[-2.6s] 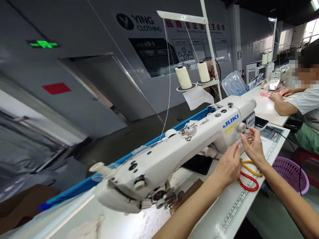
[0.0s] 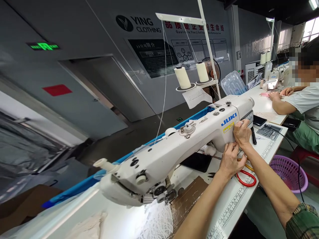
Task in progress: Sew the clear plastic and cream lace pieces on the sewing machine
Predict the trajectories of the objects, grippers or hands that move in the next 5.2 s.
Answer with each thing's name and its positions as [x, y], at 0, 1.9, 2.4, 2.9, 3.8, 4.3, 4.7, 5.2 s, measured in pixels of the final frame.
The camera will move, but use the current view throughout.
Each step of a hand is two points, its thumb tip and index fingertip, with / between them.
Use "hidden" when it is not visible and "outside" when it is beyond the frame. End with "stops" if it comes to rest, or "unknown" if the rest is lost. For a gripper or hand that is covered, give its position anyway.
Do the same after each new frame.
cream lace piece: [156, 221] outside [151, 228] [145, 229] [150, 224] [153, 221] [152, 223] [151, 218]
left hand: [242, 154]/[242, 146] outside outside outside/[157, 235] [158, 236]/[164, 234] [159, 238]/outside outside outside

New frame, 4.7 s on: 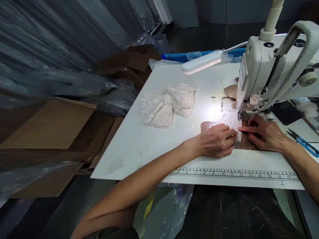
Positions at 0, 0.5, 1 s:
left hand: [235, 144]/[234, 140] [235, 144]/[232, 138] [235, 141]/[235, 132]

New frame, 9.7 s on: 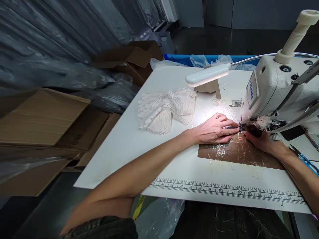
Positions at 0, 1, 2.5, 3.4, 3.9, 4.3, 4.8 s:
cream lace piece: [224, 111] [224, 114] [223, 143] [228, 168] [226, 173] [226, 176] [225, 170]
blue thread snips: [303, 158] [303, 158] [253, 145] [230, 143] [222, 150] [262, 149] [289, 168]
left hand: [231, 138]/[239, 131] [227, 126]/[226, 120] [229, 151]/[223, 153] [222, 158]/[211, 156] [223, 165]/[211, 161] [226, 155]/[213, 153] [227, 157]/[224, 141]
right hand: [244, 133]/[248, 129] [249, 130]/[248, 126] [255, 150]/[249, 143] [233, 138]/[241, 149] [218, 142]/[234, 152] [256, 150]/[258, 145] [230, 148]/[224, 146]

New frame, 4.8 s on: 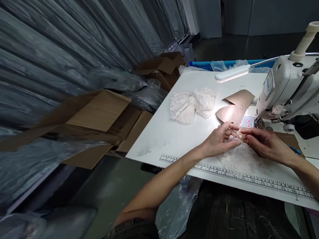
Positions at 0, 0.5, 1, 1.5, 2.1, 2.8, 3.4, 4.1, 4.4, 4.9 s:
cream lace piece: [239, 155] [238, 157] [243, 154] [239, 152] [240, 154] [235, 148] [239, 159] [235, 155] [235, 156] [237, 158]
left hand: [241, 144]/[239, 131] [242, 148]/[243, 132] [243, 141]/[244, 137] [259, 150]/[259, 146] [259, 149]/[257, 152] [257, 149]/[255, 152] [260, 157]/[254, 157] [259, 147]/[256, 147] [254, 146]/[254, 148] [253, 148]/[254, 149]
right hand: [245, 136]/[239, 136] [240, 144]/[240, 148] [269, 143]/[264, 144] [274, 158]/[267, 150] [263, 149]/[262, 151] [260, 149]/[260, 151] [263, 152]/[266, 156] [262, 145]/[261, 149] [262, 147]/[261, 147] [261, 147]/[262, 149]

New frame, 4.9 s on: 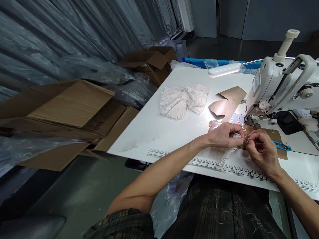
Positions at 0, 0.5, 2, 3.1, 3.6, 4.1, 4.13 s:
cream lace piece: [227, 151] [224, 158] [227, 150] [231, 155] [239, 151] [242, 149] [242, 149]
blue thread snips: [281, 145] [281, 145] [281, 145] [281, 145] [269, 140] [286, 146] [286, 146]
left hand: [242, 142]/[242, 143] [240, 151]/[237, 154] [242, 143]/[236, 143] [245, 151]/[241, 152] [248, 150]/[251, 139] [247, 145]/[250, 134] [247, 145]/[250, 134]
right hand: [249, 141]/[249, 143] [261, 149]/[264, 148] [261, 148]/[257, 152] [247, 148]/[246, 153] [270, 140]/[272, 136] [250, 142]/[250, 147] [251, 141]/[251, 147]

